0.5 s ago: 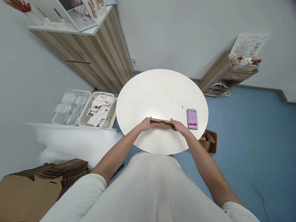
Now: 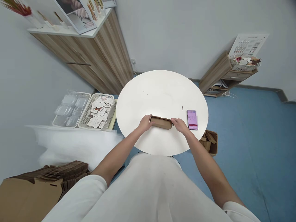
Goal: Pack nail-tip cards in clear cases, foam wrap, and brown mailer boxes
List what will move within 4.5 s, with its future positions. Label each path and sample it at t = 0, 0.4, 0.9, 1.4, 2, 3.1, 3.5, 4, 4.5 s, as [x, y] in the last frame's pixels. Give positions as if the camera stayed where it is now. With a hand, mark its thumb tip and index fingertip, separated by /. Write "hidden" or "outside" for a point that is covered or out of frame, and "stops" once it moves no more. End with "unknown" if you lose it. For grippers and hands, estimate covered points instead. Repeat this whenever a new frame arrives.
brown cardboard mailer box: [161, 123] [162, 122] [162, 124] [161, 125] [162, 129] [164, 131] [165, 131] [218, 147] [250, 144]
left hand: [154, 122]/[153, 116] [152, 122]/[153, 118] [151, 124]/[153, 117] [152, 123]/[152, 120] [151, 132]/[152, 127] [157, 136]/[155, 128] [158, 135]/[157, 126] [216, 148]/[209, 135] [239, 155]/[235, 142]
right hand: [171, 119]/[174, 126] [171, 119]/[172, 125] [172, 121]/[170, 122] [172, 126]/[171, 121] [172, 137]/[172, 130] [172, 136]/[173, 129] [173, 137]/[175, 130] [224, 156]/[225, 152] [244, 161]/[250, 160]

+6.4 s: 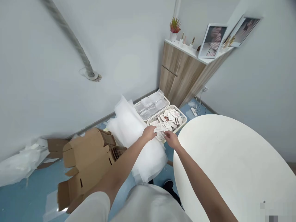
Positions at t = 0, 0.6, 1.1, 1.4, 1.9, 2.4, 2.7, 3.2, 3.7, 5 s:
white card with pink nail tips: hidden [159, 127] [161, 125] [171, 131] [207, 170] [249, 219] outside outside outside [195, 156]
left hand: [157, 135]/[157, 129] [157, 130]/[158, 125] [157, 124]/[157, 119] [166, 130]/[165, 129] [199, 164]/[197, 160] [245, 221]/[239, 221] outside [242, 221]/[236, 221] outside/[237, 205] [186, 158]/[191, 150]
right hand: [166, 138]/[164, 133] [162, 131]/[162, 123] [164, 127]/[164, 124] [175, 135]/[177, 135] [212, 177]/[210, 177] [234, 221]/[227, 216] outside outside outside [194, 165]/[199, 156]

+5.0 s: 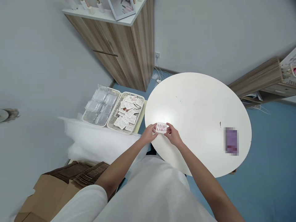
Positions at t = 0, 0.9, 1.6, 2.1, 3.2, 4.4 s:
white card with pink nail tips: [161, 128] [155, 126] [155, 121] stops
left hand: [157, 134]/[158, 124] [153, 132]/[151, 123] [153, 128]/[151, 118] [153, 129]/[150, 119] [140, 168]/[137, 159] [90, 115]/[84, 109]
right hand: [165, 134]/[166, 124] [157, 132]/[159, 122] [157, 129]/[160, 119] [160, 131]/[163, 122] [152, 159]/[151, 155] [92, 113]/[97, 107]

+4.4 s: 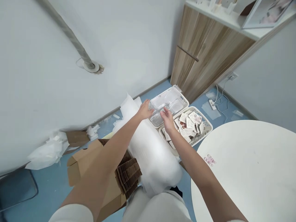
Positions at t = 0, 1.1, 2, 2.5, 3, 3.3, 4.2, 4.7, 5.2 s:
clear hinged plastic case: [158, 111] [165, 146] outside outside outside outside outside outside outside
left hand: [153, 110]/[151, 100] [159, 154]/[156, 142] outside outside outside outside outside outside outside
right hand: [161, 112]/[164, 107] [172, 164]/[176, 154] outside outside outside outside outside outside outside

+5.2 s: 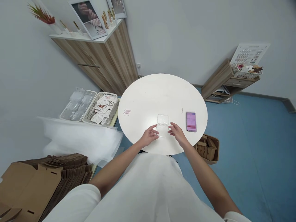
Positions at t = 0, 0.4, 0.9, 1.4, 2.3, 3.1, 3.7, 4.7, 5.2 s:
white card with pink nail tips: [127, 112] [127, 112] [127, 112] [127, 112] [127, 112] [127, 113] [129, 114] [160, 131] [160, 131]
left hand: [159, 138]/[157, 125] [157, 138]/[156, 129] [156, 140]/[156, 132] [155, 141]/[156, 135] [135, 133]/[136, 128] [126, 117]/[126, 110] [127, 119]/[128, 111] [156, 137]/[158, 128] [156, 136]/[157, 127]
right hand: [172, 127]/[170, 123] [166, 136]/[166, 130] [163, 139]/[163, 134] [163, 139]/[164, 134] [161, 133]/[162, 127] [131, 118]/[133, 111] [132, 118]/[135, 110] [163, 137]/[163, 128] [163, 137]/[164, 127]

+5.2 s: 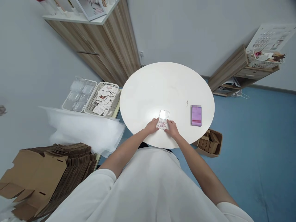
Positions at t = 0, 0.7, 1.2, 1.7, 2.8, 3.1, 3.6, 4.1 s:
white card with pink nail tips: [162, 124] [162, 125] [165, 127] [166, 125] [165, 126] [161, 125] [140, 116] [127, 107]
clear hinged plastic case: [163, 120] [163, 122] [166, 121] [166, 124] [165, 126] [161, 125] [140, 116] [127, 107]
left hand: [159, 130]/[160, 120] [158, 128]/[159, 125] [160, 128]/[160, 124] [160, 127]/[160, 123] [162, 130]/[161, 130] [157, 128]/[155, 124] [138, 122]/[137, 115] [127, 111]/[125, 107]
right hand: [166, 131]/[167, 120] [166, 130]/[167, 123] [172, 120]/[169, 119] [173, 123]/[170, 120] [170, 129]/[171, 123] [166, 128]/[168, 123] [143, 120]/[147, 115] [128, 110]/[134, 106]

